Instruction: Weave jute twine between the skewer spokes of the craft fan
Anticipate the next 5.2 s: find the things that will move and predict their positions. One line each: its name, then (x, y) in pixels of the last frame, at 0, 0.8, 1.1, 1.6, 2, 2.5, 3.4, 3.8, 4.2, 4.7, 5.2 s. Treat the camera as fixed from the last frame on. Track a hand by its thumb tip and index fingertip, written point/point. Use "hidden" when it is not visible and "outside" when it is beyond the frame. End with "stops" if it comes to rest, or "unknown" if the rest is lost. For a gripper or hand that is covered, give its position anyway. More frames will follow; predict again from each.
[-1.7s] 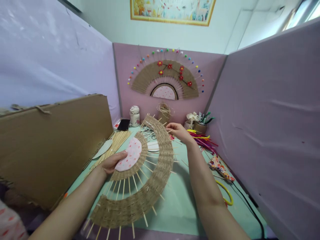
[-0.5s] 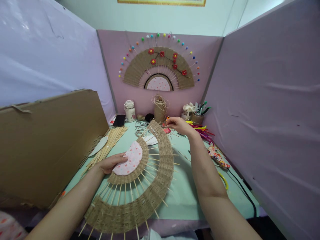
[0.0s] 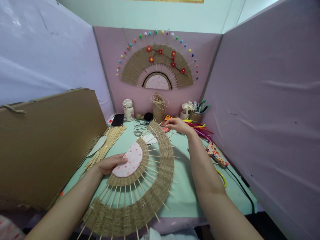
left hand: (128, 161)/(135, 159) (142, 139)/(146, 137) (155, 125)/(155, 126) (160, 130)/(161, 129) (163, 130)/(163, 129) (166, 127)/(163, 128) (167, 127)/(164, 128) (166, 128)/(165, 129) (169, 128)/(166, 129) (167, 128)/(165, 125) (164, 122)/(162, 124)
right hand: (165, 127)/(165, 127) (160, 128)/(162, 129) (161, 129)/(162, 129) (162, 125)/(163, 124) (161, 123)/(162, 123) (161, 122)/(161, 123) (163, 121)/(162, 122) (163, 123)/(162, 124) (161, 122)/(160, 123) (163, 124)/(163, 125) (165, 123)/(165, 124)

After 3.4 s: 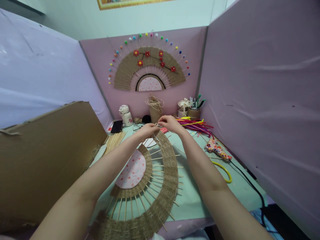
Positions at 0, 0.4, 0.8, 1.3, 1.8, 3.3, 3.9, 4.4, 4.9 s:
right hand: (159, 123)/(158, 124) (158, 124)/(158, 125) (156, 124)/(156, 125) (158, 125)/(158, 126) (160, 124)/(160, 126) (164, 128)/(163, 129) (165, 133)/(166, 134) (168, 134)/(170, 136) (168, 134)/(168, 135)

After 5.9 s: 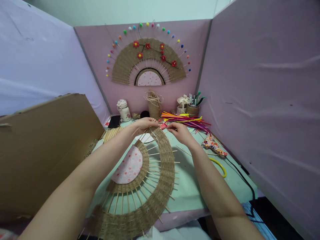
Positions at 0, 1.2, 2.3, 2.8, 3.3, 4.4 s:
woven jute fan with bare skewer spokes: (142, 175) (143, 175) (143, 175) (142, 174) (143, 169) (151, 174)
left hand: (162, 126)/(158, 124) (163, 126)/(159, 125) (138, 154)/(136, 157) (138, 153)/(135, 156) (140, 149)/(137, 152) (149, 155)/(151, 157)
right hand: (168, 130)/(166, 131) (168, 136)/(167, 135) (165, 135)/(166, 137) (164, 135)/(166, 136) (166, 131)/(165, 132) (167, 125)/(168, 127)

